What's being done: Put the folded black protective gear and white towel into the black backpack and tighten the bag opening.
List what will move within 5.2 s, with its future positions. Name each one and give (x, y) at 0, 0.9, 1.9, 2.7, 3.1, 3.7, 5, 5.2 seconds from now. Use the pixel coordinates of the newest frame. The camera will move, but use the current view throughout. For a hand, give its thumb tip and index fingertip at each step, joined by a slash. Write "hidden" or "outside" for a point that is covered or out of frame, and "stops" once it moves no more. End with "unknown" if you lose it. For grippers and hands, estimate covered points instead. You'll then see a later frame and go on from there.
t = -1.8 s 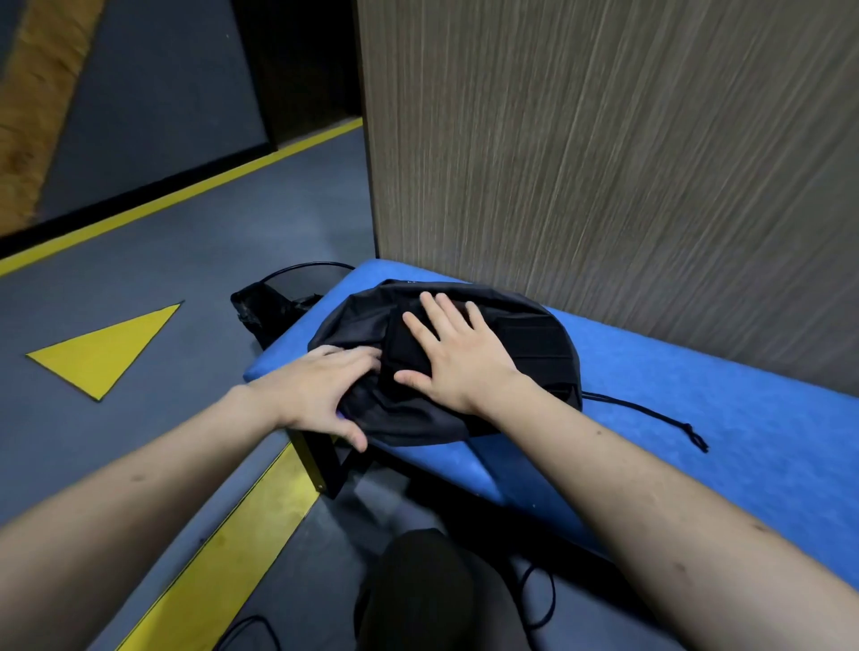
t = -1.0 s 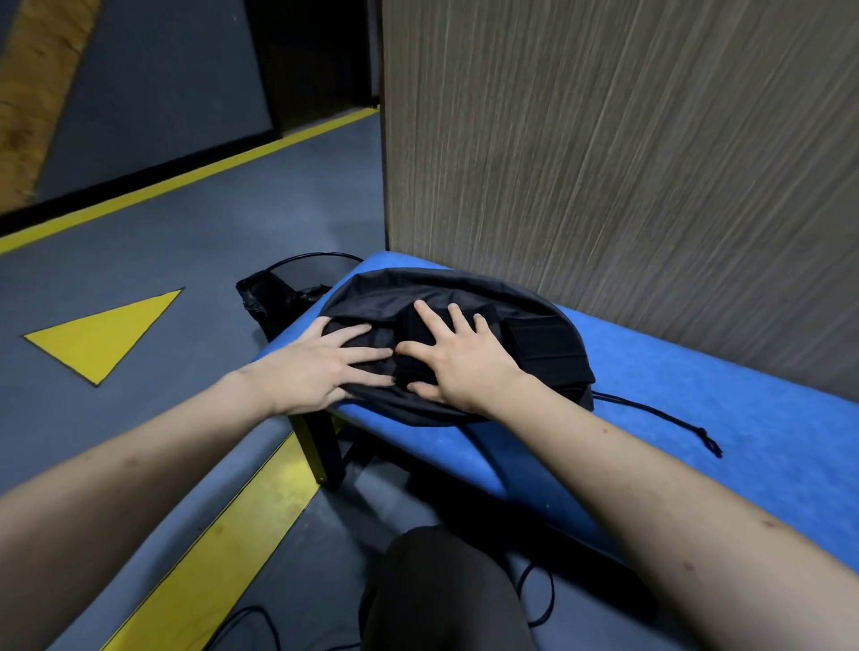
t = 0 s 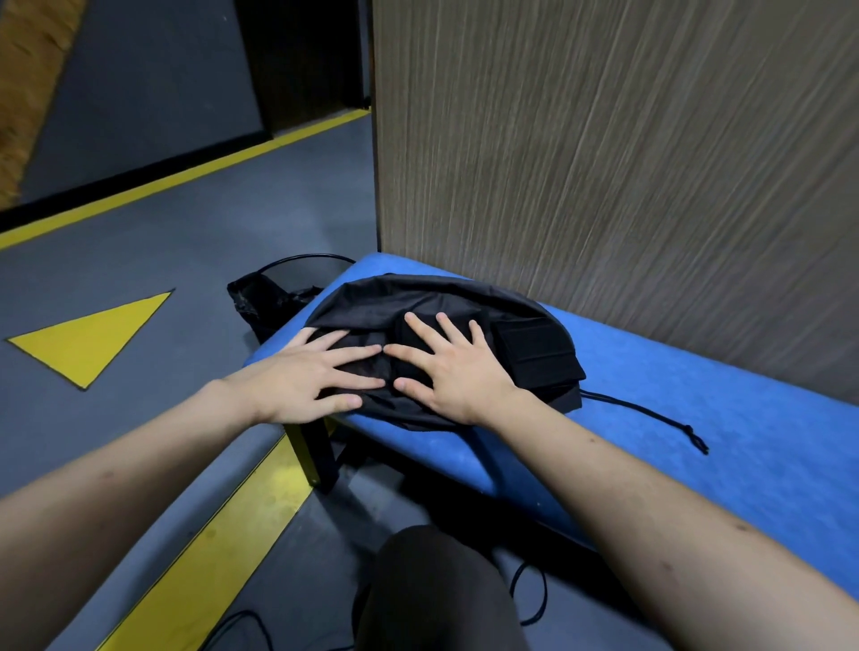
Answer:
folded white towel: hidden hidden outside outside outside outside (449, 300) (451, 308)
left hand: (360, 390)/(385, 379) (374, 384)/(376, 353) outside outside outside outside (432, 284)/(413, 261) (437, 284)/(422, 268)
right hand: (398, 380)/(389, 342) (398, 376)/(393, 329) outside outside outside outside (459, 292)/(474, 251) (461, 302)/(474, 275)

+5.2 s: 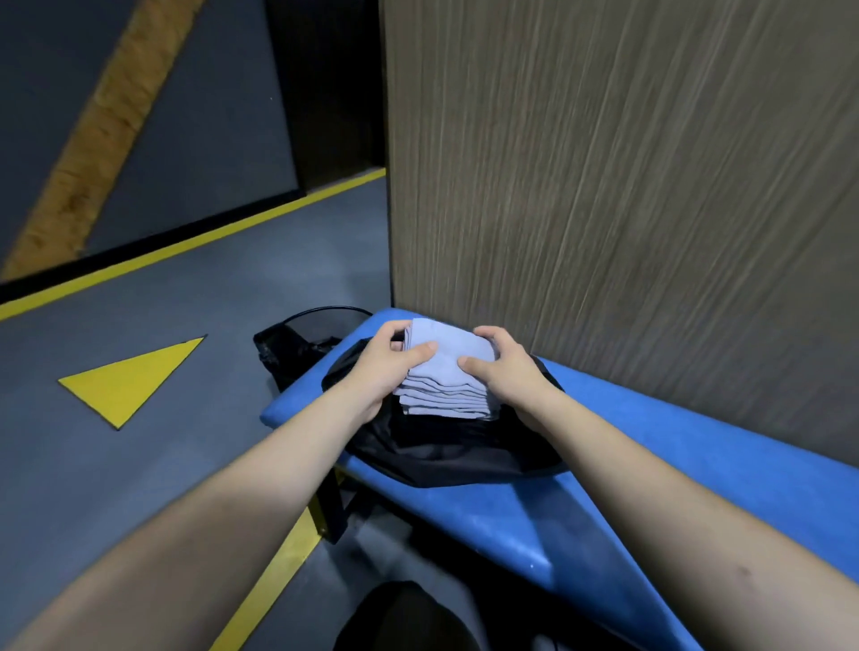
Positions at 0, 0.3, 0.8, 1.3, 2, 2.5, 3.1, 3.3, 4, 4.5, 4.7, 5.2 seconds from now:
black drawstring bag: (443, 424) (443, 424) (443, 424) (451, 409) (451, 402) (451, 391) (446, 404) (444, 407) (454, 404) (455, 398) (453, 399) (478, 403)
folded white towel: (447, 368) (435, 369) (428, 378) (429, 382) (427, 383) (432, 382) (433, 386) (462, 379) stops
left hand: (435, 345)/(422, 330) (426, 331)/(423, 330) (372, 381)/(356, 350) (373, 358)/(361, 369) (381, 317)/(377, 303) (358, 292)/(368, 273) (353, 327)/(358, 296) (356, 330)/(351, 301) (524, 442)/(531, 396) (568, 451)/(569, 406) (548, 450)/(554, 409) (540, 429)/(554, 388)
right hand: (458, 362)/(472, 335) (444, 345)/(454, 316) (401, 382)/(412, 336) (397, 388)/(411, 341) (394, 390)/(409, 342) (401, 384)/(422, 345) (437, 404)/(451, 366) (487, 449)/(495, 405) (590, 411)/(581, 401) (573, 412)/(573, 402) (563, 414)/(558, 417) (606, 390)/(594, 392)

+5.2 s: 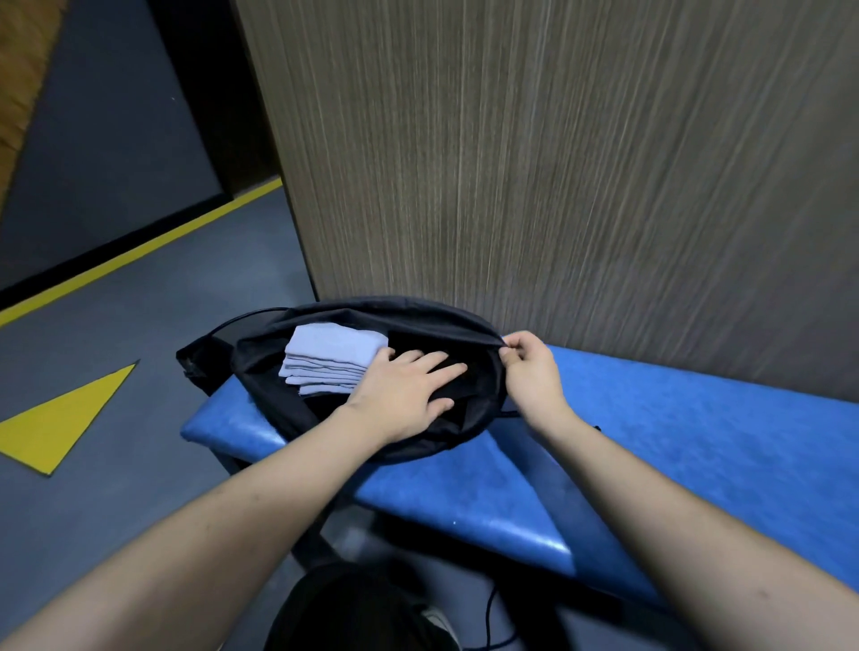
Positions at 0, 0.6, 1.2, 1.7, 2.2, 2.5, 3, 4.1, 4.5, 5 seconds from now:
black drawstring bag: (372, 380) (380, 386) (381, 388) (375, 376) (383, 376) (382, 384) (372, 380) (359, 341) stops
left hand: (452, 395)/(463, 354) (450, 393)/(452, 357) (409, 486)/(434, 421) (361, 419)/(359, 422) (341, 368)/(341, 363) (311, 372)/(313, 349) (268, 347)/(258, 357) (163, 234)/(176, 235) (184, 224)/(208, 215) (270, 335)/(290, 249)
right hand: (508, 348)/(496, 352) (495, 354)/(498, 335) (519, 423)/(487, 391) (472, 407)/(480, 369) (465, 353)/(486, 350) (482, 373)/(485, 324) (469, 336)/(460, 350) (538, 248)/(538, 232) (540, 252)/(531, 243) (486, 359)/(500, 241)

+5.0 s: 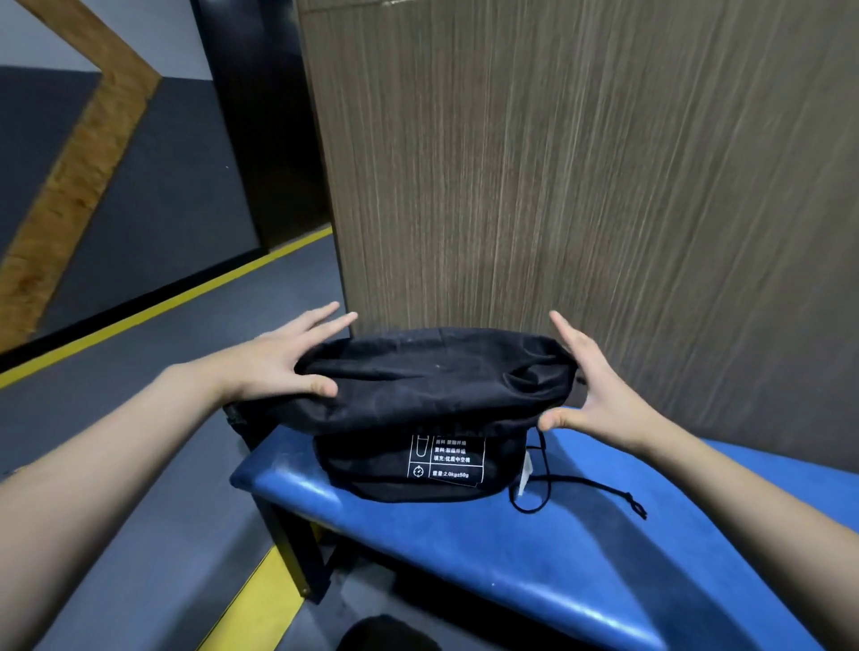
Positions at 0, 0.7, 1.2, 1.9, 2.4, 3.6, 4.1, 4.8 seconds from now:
black drawstring bag: (423, 409) (412, 444) (413, 450) (408, 442) (412, 443) (405, 452) (400, 447) (423, 431)
left hand: (343, 396)/(358, 321) (357, 415)/(371, 366) (327, 401)/(337, 410) (316, 399)/(300, 409) (316, 392)/(311, 399) (584, 509)/(562, 422) (538, 464)/(530, 455) (508, 437)/(505, 435)
right hand: (533, 427)/(540, 321) (510, 518)/(540, 402) (527, 521)/(545, 413) (597, 470)/(590, 458) (609, 456)/(591, 450) (589, 467)/(590, 464) (614, 466)/(611, 474) (732, 467)/(729, 471)

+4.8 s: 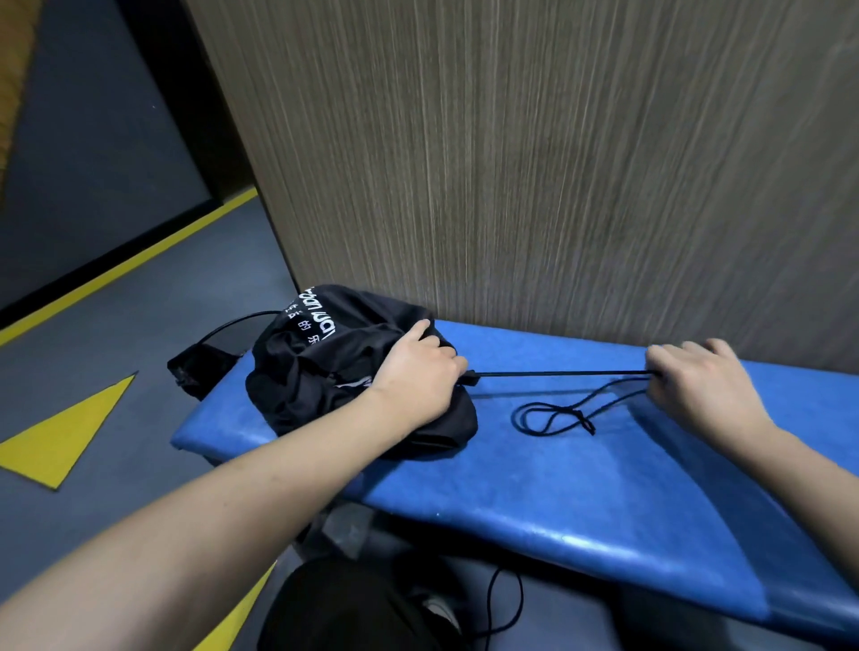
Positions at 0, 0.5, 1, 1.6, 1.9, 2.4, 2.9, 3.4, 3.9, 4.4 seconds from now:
left hand: (449, 369)/(448, 367) (446, 363)/(439, 360) (453, 372)/(432, 367) (451, 365)/(426, 371) (439, 362)/(417, 368) (434, 370)/(416, 373) (425, 379)/(413, 362) (347, 416)/(357, 320) (312, 414)/(294, 303) (312, 398)/(303, 337)
right hand: (681, 375)/(677, 380) (546, 410)/(544, 362) (459, 355)/(473, 366) (493, 355)/(483, 361) (536, 352)/(521, 358) (579, 361)/(565, 362) (455, 421)/(457, 353) (392, 461)/(403, 329) (385, 402)/(410, 307) (372, 385)/(386, 330)

